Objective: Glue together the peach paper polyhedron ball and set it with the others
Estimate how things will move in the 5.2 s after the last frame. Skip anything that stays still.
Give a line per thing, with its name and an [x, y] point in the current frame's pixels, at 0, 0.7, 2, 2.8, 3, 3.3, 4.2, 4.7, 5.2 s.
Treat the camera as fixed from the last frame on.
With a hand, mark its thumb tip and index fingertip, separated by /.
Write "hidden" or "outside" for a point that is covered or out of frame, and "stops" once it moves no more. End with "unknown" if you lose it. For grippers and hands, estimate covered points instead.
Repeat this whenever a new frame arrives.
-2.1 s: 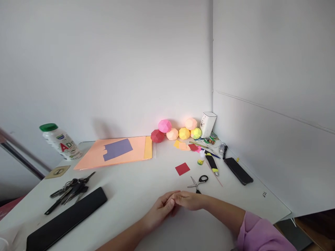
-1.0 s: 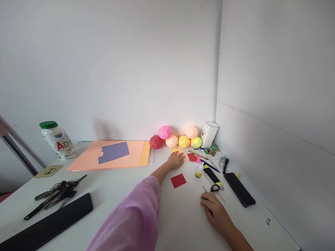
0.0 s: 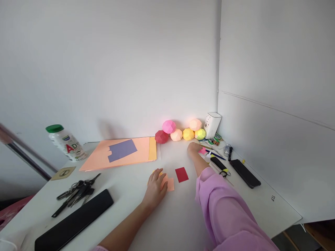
red paper square: [189, 156] [171, 169] [168, 169] stops
pink paper squares: [203, 151] [203, 151] [203, 150] [178, 173] [178, 174] [175, 175] [171, 174] stops
small glue bottle with yellow label: [208, 158] [208, 158] [208, 158] [208, 158] [208, 158] [208, 158] [208, 158] [206, 160] [193, 167]
left hand: [164, 182]/[166, 176] [157, 172]/[159, 168] [159, 172]/[162, 170] [164, 176]/[163, 167] [174, 190]/[175, 175] [170, 184]/[170, 175] [164, 181]/[164, 184] [161, 178]/[161, 180] [162, 181]/[160, 184]

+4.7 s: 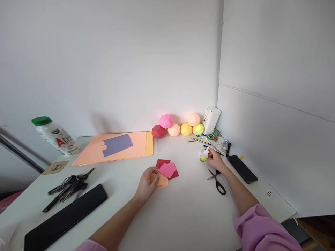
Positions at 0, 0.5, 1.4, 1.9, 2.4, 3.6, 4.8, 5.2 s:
small glue bottle with yellow label: [204, 155] [190, 162] stops
small white tissue wad: [200, 153] [200, 154] [198, 155] [200, 155] [200, 154] [200, 154] [201, 150] [196, 143]
left hand: [158, 173]/[158, 175] [158, 176]/[156, 179] [160, 173]/[160, 176] [160, 173]/[159, 177] [133, 179]/[134, 174] [75, 218]/[76, 199] [194, 168]/[186, 154] [191, 167]/[189, 155]
right hand: [208, 158]/[205, 149] [195, 167]/[193, 163] [201, 158]/[198, 154] [200, 157]/[198, 154] [200, 157]/[198, 153] [200, 157]/[198, 153] [202, 152]/[202, 152] [198, 144]/[199, 142]

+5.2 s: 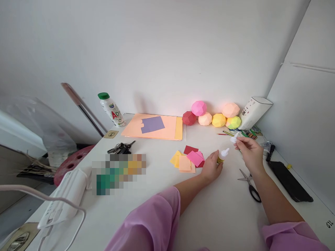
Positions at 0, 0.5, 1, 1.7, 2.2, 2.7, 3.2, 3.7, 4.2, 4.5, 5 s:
small glue bottle with yellow label: [222, 157] [223, 158] [222, 161] [221, 162] [222, 161] [221, 161] [221, 162] [221, 162] [221, 163] stops
small white tissue wad: [234, 139] [230, 139] [227, 142] [228, 149] [229, 149] [229, 149] [229, 149] [228, 151] [229, 150] [231, 151] [232, 151]
left hand: [221, 163]/[221, 151] [222, 164]/[222, 153] [222, 166]/[224, 158] [222, 167]/[224, 158] [222, 167]/[225, 159] [222, 167]/[225, 159] [222, 167]/[224, 160] [222, 168]/[226, 160] [222, 170]/[225, 163] [222, 173]/[225, 166] [224, 173]/[226, 166]
right hand: [237, 140]/[238, 138] [233, 141]/[234, 141] [230, 146]/[227, 145] [235, 152]/[226, 152] [235, 152]/[227, 154] [234, 152]/[228, 154] [235, 152]/[228, 154] [234, 153]/[227, 157] [234, 153]/[228, 154] [234, 152]/[231, 153] [233, 151]/[231, 151]

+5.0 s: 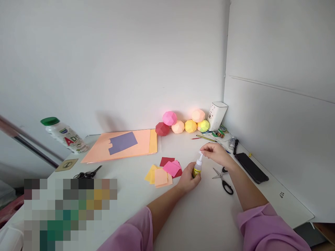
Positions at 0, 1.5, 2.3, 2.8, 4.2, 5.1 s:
small glue bottle with yellow label: [197, 167] [198, 167] [198, 167] [199, 168] [193, 161] [209, 141]
small white tissue wad: [201, 152] [202, 151] [200, 150] [201, 152] [190, 147] [212, 130]
left hand: [198, 175]/[200, 167] [200, 176]/[200, 168] [200, 175]/[201, 167] [202, 175]/[202, 169] [196, 166]/[191, 156] [198, 170]/[200, 172]
right hand: [202, 152]/[200, 152] [203, 151]/[202, 151] [203, 151]/[199, 153] [204, 153]/[201, 156] [194, 167]/[194, 164] [208, 143]/[209, 140]

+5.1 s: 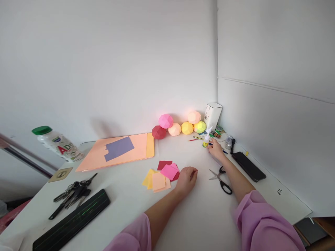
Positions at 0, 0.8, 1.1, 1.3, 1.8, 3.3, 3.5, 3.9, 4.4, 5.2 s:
left hand: [196, 172]/[199, 174] [192, 168]/[193, 167] [193, 169]/[195, 168] [192, 168]/[194, 169] [187, 165]/[189, 168] [185, 165]/[187, 167] [185, 165]/[187, 167] [187, 165]/[188, 166] [193, 164]/[193, 171] [189, 168]/[197, 171]
right hand: [205, 144]/[206, 140] [193, 151]/[185, 154] [189, 156]/[183, 157] [188, 159]/[182, 157] [191, 154]/[184, 155] [189, 156]/[186, 170] [189, 155]/[187, 170] [189, 155]/[186, 169] [190, 160]/[191, 161] [191, 169]/[189, 175]

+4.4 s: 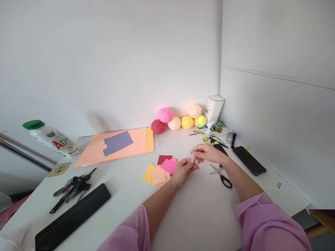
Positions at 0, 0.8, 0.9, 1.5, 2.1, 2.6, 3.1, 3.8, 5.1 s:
left hand: [194, 159]/[193, 165] [189, 163]/[198, 165] [189, 163]/[197, 166] [184, 182]/[191, 190] [188, 186]/[193, 189] [188, 186]/[193, 189] [189, 187]/[195, 191] stops
right hand: [191, 154]/[192, 155] [191, 164]/[190, 170] [192, 165]/[191, 170] [187, 183]/[186, 187] [191, 187]/[190, 191] [191, 185]/[190, 189] [192, 185]/[192, 193] [193, 185]/[193, 191] [191, 187]/[191, 193]

